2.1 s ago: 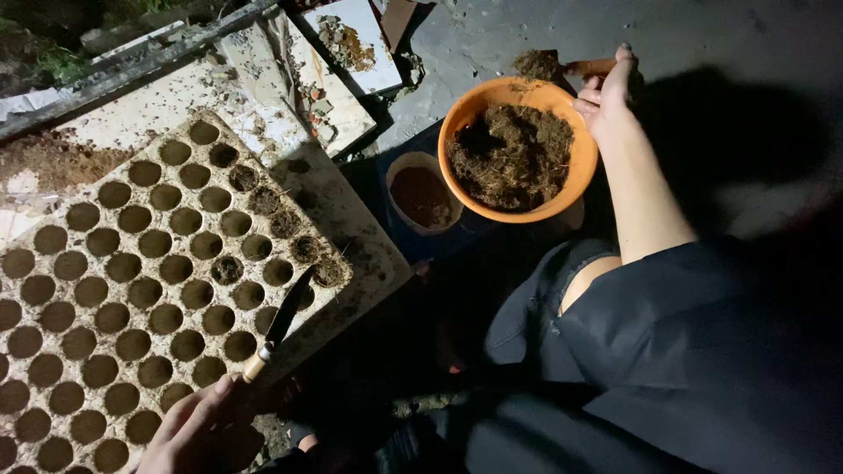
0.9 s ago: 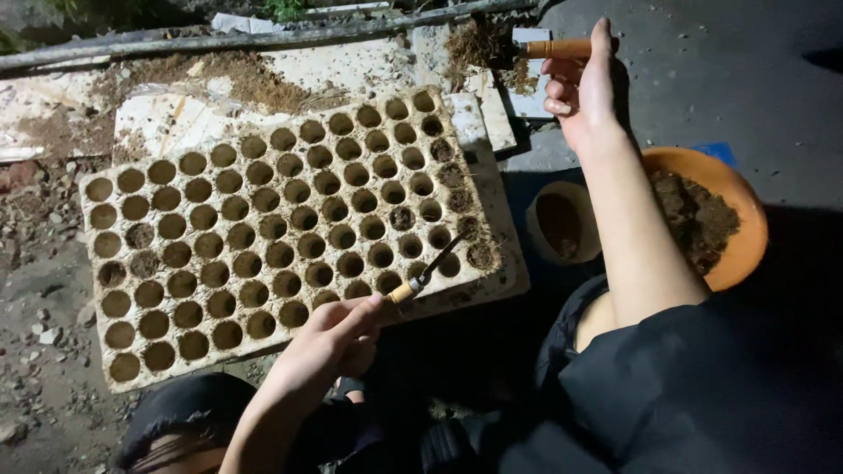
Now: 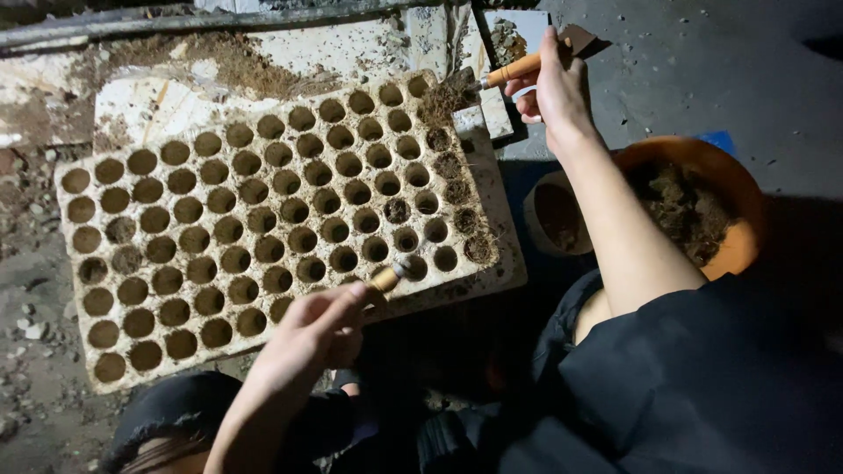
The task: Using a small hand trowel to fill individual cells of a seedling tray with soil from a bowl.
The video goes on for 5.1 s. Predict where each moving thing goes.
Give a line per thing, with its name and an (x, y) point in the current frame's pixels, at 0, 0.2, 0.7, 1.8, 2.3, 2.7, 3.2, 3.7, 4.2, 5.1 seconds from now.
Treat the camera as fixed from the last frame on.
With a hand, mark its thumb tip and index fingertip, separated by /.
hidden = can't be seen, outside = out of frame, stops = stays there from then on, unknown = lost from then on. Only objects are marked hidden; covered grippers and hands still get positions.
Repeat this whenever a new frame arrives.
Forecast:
wide-blade trowel with orange wooden handle: (498, 76) (498, 80) (490, 79) (485, 75) (481, 74) (484, 70) (474, 63) (491, 49) (506, 71) (510, 56)
narrow pointed trowel with wooden handle: (394, 273) (369, 192) (401, 144) (399, 138) (403, 140) (394, 134) (390, 136) (387, 137) (379, 128) (403, 141)
left hand: (355, 290)/(382, 294) (334, 219)/(353, 239) (379, 169)/(379, 191) (380, 158)/(386, 161) (388, 156)/(395, 169) (371, 151)/(380, 155) (370, 160)/(372, 177) (369, 167)/(373, 164) (360, 157)/(360, 163) (374, 178)/(379, 168)
right hand: (551, 33)/(531, 66) (549, 34)/(535, 61) (539, 26)/(534, 52) (524, 22)/(523, 42) (524, 24)/(519, 40) (521, 21)/(521, 41) (509, 26)/(503, 30) outside/(520, 16) (558, 16)/(539, 50) (571, 6)/(546, 42)

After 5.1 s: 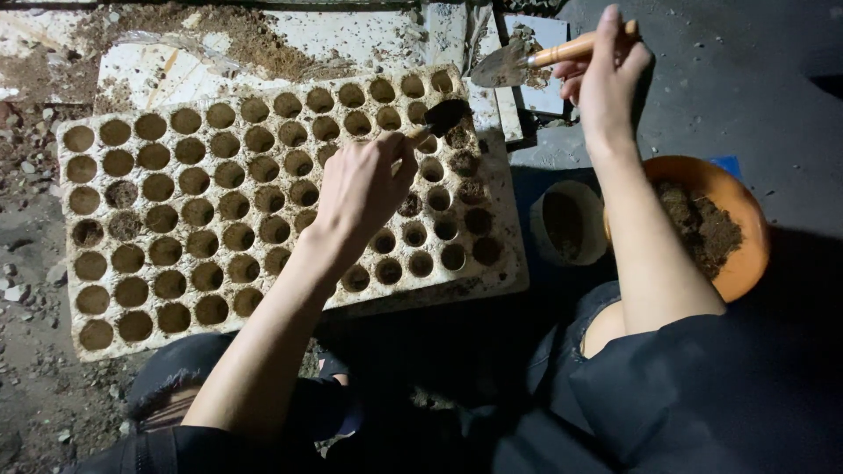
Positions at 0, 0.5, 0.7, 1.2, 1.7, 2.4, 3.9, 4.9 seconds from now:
wide-blade trowel with orange wooden handle: (543, 58) (521, 83) (512, 79) (512, 93) (513, 94) (520, 87) (531, 87) (516, 89)
narrow pointed trowel with wooden handle: (425, 132) (423, 142) (406, 133) (355, 124) (365, 132) (377, 136) (383, 138) (384, 140)
left hand: (393, 166)/(398, 156) (399, 159)/(384, 169) (395, 145)/(401, 171) (336, 144)/(337, 180) (350, 151)/(343, 187) (359, 156)/(357, 189) (361, 154)/(365, 180) (364, 155)/(363, 188)
right hand: (611, 14)/(579, 47) (594, 40)/(542, 84) (574, 45)/(526, 74) (561, 56)/(544, 80) (559, 56)/(536, 88) (573, 54)/(544, 83) (586, 36)/(567, 69) (562, 52)/(543, 86)

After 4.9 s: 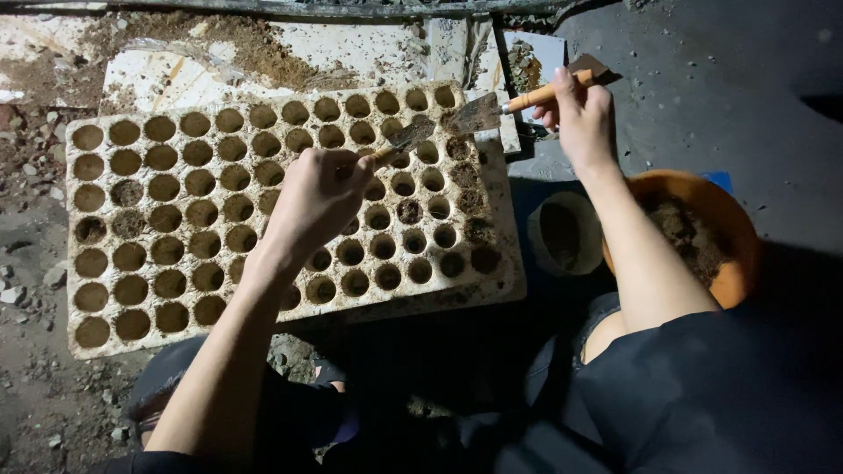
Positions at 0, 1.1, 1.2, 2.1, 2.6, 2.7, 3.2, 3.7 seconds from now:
wide-blade trowel with orange wooden handle: (515, 104) (514, 102) (513, 102) (505, 94) (511, 92) (510, 93) (515, 87) (406, 161)
narrow pointed trowel with wooden handle: (387, 151) (389, 149) (388, 149) (396, 153) (400, 147) (400, 147) (397, 141) (369, 159)
left hand: (367, 166)/(366, 198) (371, 165)/(374, 190) (373, 164)/(365, 200) (378, 167)/(377, 196) (379, 166)/(366, 203) (379, 165)/(370, 199) (378, 159)/(378, 180) (364, 168)/(393, 185)
right hand: (559, 70)/(541, 102) (565, 71)/(540, 99) (562, 71)/(540, 100) (539, 57)/(540, 84) (548, 56)/(539, 75) (548, 58)/(546, 73) (564, 54)/(557, 62) (408, 179)/(416, 166)

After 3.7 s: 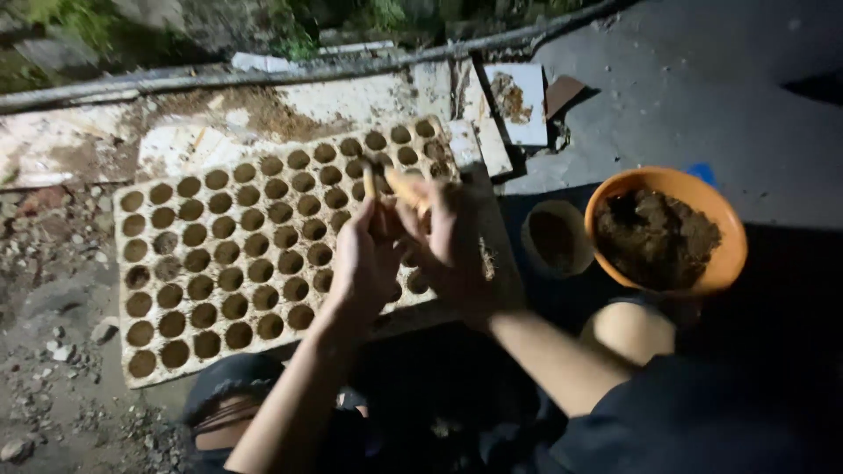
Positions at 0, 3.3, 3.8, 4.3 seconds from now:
wide-blade trowel with orange wooden handle: (398, 184) (304, 222) (301, 215) (321, 202)
narrow pointed trowel with wooden handle: (370, 187) (267, 234) (264, 224) (278, 208)
left hand: (366, 196)/(392, 208) (316, 246)/(320, 255) (309, 238)/(310, 248) (317, 233)/(323, 236)

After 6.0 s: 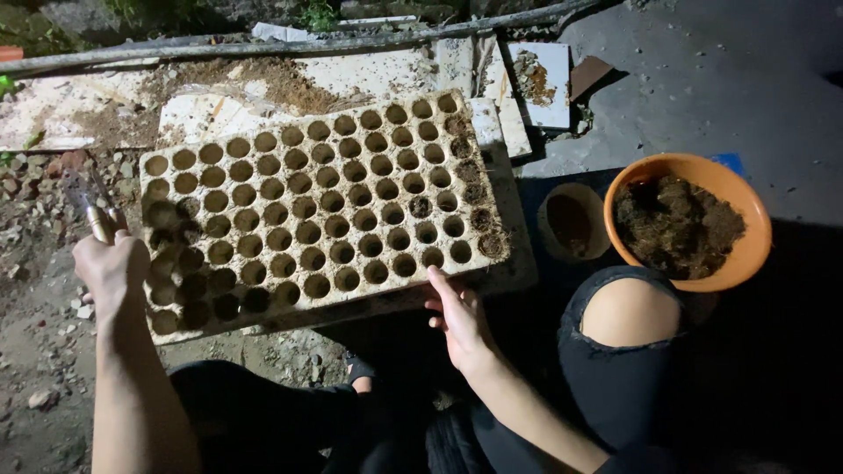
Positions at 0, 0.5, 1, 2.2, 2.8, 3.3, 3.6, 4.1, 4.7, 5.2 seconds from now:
wide-blade trowel with orange wooden handle: (108, 208) (118, 193) (117, 143) (396, 179) (545, 139) (703, 196) (733, 187) (687, 188) (653, 201) (636, 217)
narrow pointed trowel with wooden handle: (92, 213) (102, 200) (132, 141) (380, 183) (355, 178) (372, 187) (347, 191) (357, 192) (348, 191) (350, 190)
white foam seedling tray: (320, 215) (339, 209) (352, 196) stops
left hand: (123, 239)/(126, 244) (135, 230)/(142, 229) (157, 170)/(174, 178) (395, 256)/(392, 211) (383, 236)/(383, 217) (351, 231)/(372, 230) (325, 239)/(332, 228) (334, 235)/(347, 233) (324, 237)/(331, 227) (327, 233)/(334, 225)
right hand: (433, 274)/(427, 279) (448, 275)/(446, 279) (421, 319)/(409, 324) (438, 242)/(428, 241) (541, 188)/(535, 177) (701, 196)/(710, 200) (739, 186)/(745, 193) (683, 190)/(692, 191) (658, 200)/(673, 196) (642, 219)/(644, 221)

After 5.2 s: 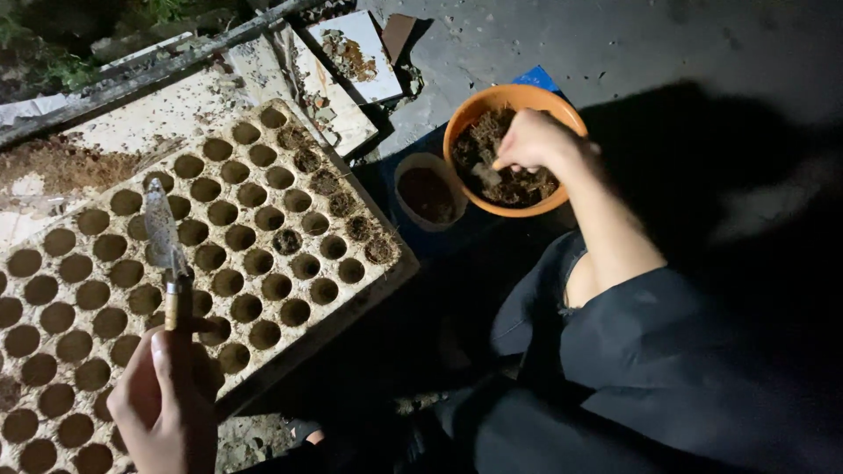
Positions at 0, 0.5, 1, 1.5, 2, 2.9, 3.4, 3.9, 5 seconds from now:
wide-blade trowel with orange wooden handle: (498, 166) (492, 149) (507, 139) (574, 96) (513, 128) (493, 116) (505, 148) (503, 160) (522, 120)
right hand: (503, 166)/(506, 167) (507, 137)/(503, 130) (518, 113)/(527, 98) (574, 92)/(575, 95) (513, 124)/(515, 122) (503, 111)/(500, 114) (520, 139)/(517, 143) (517, 156)/(511, 159) (537, 111)/(532, 108)

